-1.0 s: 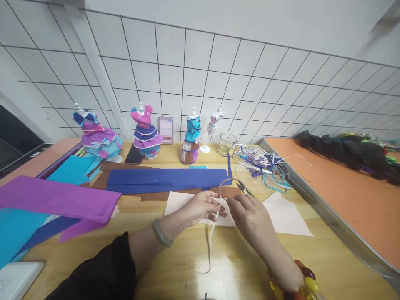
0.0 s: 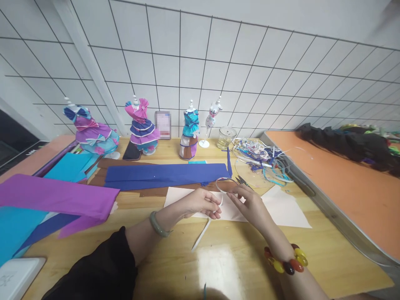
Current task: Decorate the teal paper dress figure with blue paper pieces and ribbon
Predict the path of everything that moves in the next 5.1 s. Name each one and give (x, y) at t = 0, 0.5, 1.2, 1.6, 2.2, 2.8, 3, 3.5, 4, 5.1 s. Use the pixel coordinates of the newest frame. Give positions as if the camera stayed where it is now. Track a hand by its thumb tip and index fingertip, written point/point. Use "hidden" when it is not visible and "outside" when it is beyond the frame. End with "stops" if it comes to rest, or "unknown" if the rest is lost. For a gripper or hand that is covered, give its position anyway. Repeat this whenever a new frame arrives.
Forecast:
thin tape roll ring: (227, 188) (227, 195) (225, 191) (220, 195) stops
small thread snips: (241, 182) (241, 182) (241, 182) (241, 182) (241, 182) (241, 182) (241, 182) (241, 182) (245, 186) (231, 202)
left hand: (223, 210)/(222, 206) (225, 206)/(225, 209) (230, 208)/(230, 211) (227, 208)/(227, 208) (228, 210)/(226, 204) (227, 204)/(227, 205) (227, 201)/(228, 205) (227, 203)/(226, 209) (226, 202)/(226, 200) (225, 204)/(226, 198)
right hand: (231, 195)/(227, 196) (233, 200)/(228, 196) (230, 203)/(226, 203) (231, 207)/(225, 204) (232, 203)/(227, 205) (231, 203)/(227, 203) (231, 204)/(225, 203) (230, 201)/(222, 204) (252, 193)/(247, 188) (240, 207)/(236, 214)

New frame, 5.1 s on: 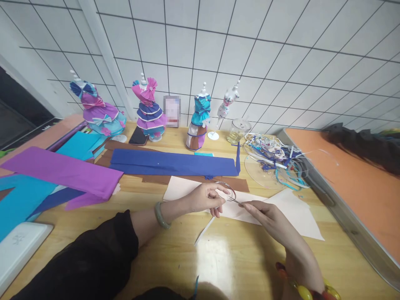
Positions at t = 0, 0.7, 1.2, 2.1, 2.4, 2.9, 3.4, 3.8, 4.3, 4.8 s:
white tape backing strip: (206, 227) (206, 228) (206, 228) (202, 225) (219, 243) stops
small thread snips: (238, 203) (235, 202) (234, 202) (238, 204) (254, 198) (262, 193) (260, 193) (258, 193) stops
left hand: (229, 202)/(230, 195) (230, 207)/(232, 198) (229, 205)/(232, 197) (223, 203)/(230, 182) (223, 203)/(230, 183) (225, 204)/(230, 189) (226, 203)/(232, 193) stops
right hand: (245, 207)/(239, 213) (240, 206)/(241, 218) (239, 205)/(238, 215) (243, 207)/(238, 211) (258, 200)/(251, 202) (262, 197)/(263, 195) (238, 198)/(237, 191) (236, 200)/(229, 195) (236, 197)/(232, 196) (235, 198)/(230, 193)

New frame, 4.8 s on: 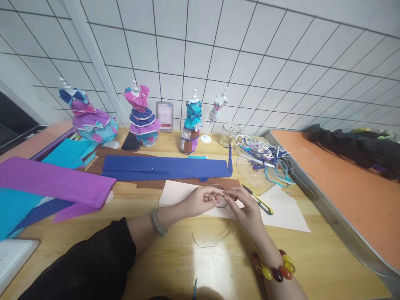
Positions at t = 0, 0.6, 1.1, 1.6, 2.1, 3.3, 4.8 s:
left hand: (221, 203)/(226, 197) (222, 202)/(224, 194) (223, 201)/(224, 197) (221, 202)/(224, 205) (221, 202)/(226, 204) (221, 200)/(223, 204) (191, 144)/(189, 144)

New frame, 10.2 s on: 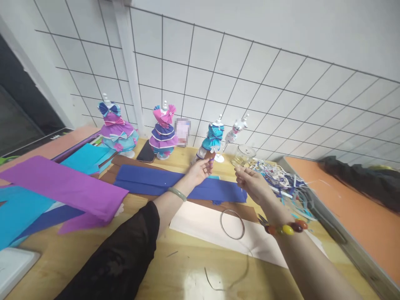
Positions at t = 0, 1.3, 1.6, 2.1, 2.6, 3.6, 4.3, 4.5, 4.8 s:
small blue paper flower: hidden (238, 197) (238, 195) (235, 191) (234, 181) (212, 161) (210, 160) stops
left hand: (209, 161)/(211, 159) (240, 192)/(239, 194) (239, 196)/(236, 196) (237, 193)/(234, 193) (220, 169)/(217, 167) (209, 161)/(211, 158) stops
right hand: (236, 170)/(238, 176) (246, 196)/(242, 198) (246, 195)/(240, 194) (238, 191)/(236, 193) (236, 182)/(236, 182) (214, 161)/(215, 161) (212, 159)/(214, 159) (213, 159)/(214, 159) (215, 159)/(215, 161)

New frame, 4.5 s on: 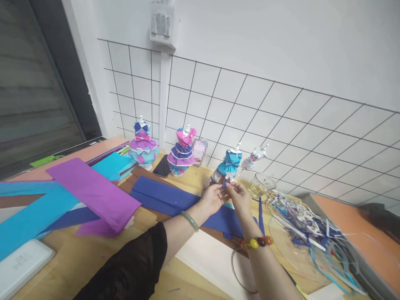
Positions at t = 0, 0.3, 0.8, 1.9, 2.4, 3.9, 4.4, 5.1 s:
left hand: (222, 186)/(226, 183) (222, 186)/(226, 184) (222, 186)/(225, 184) (229, 237)/(234, 234) (228, 230)/(229, 235) unknown
right hand: (228, 184)/(230, 185) (231, 185)/(230, 187) (234, 184)/(234, 189) outside (265, 283)/(263, 297) (252, 264)/(247, 268) (248, 266)/(250, 283) (241, 273)/(245, 285)

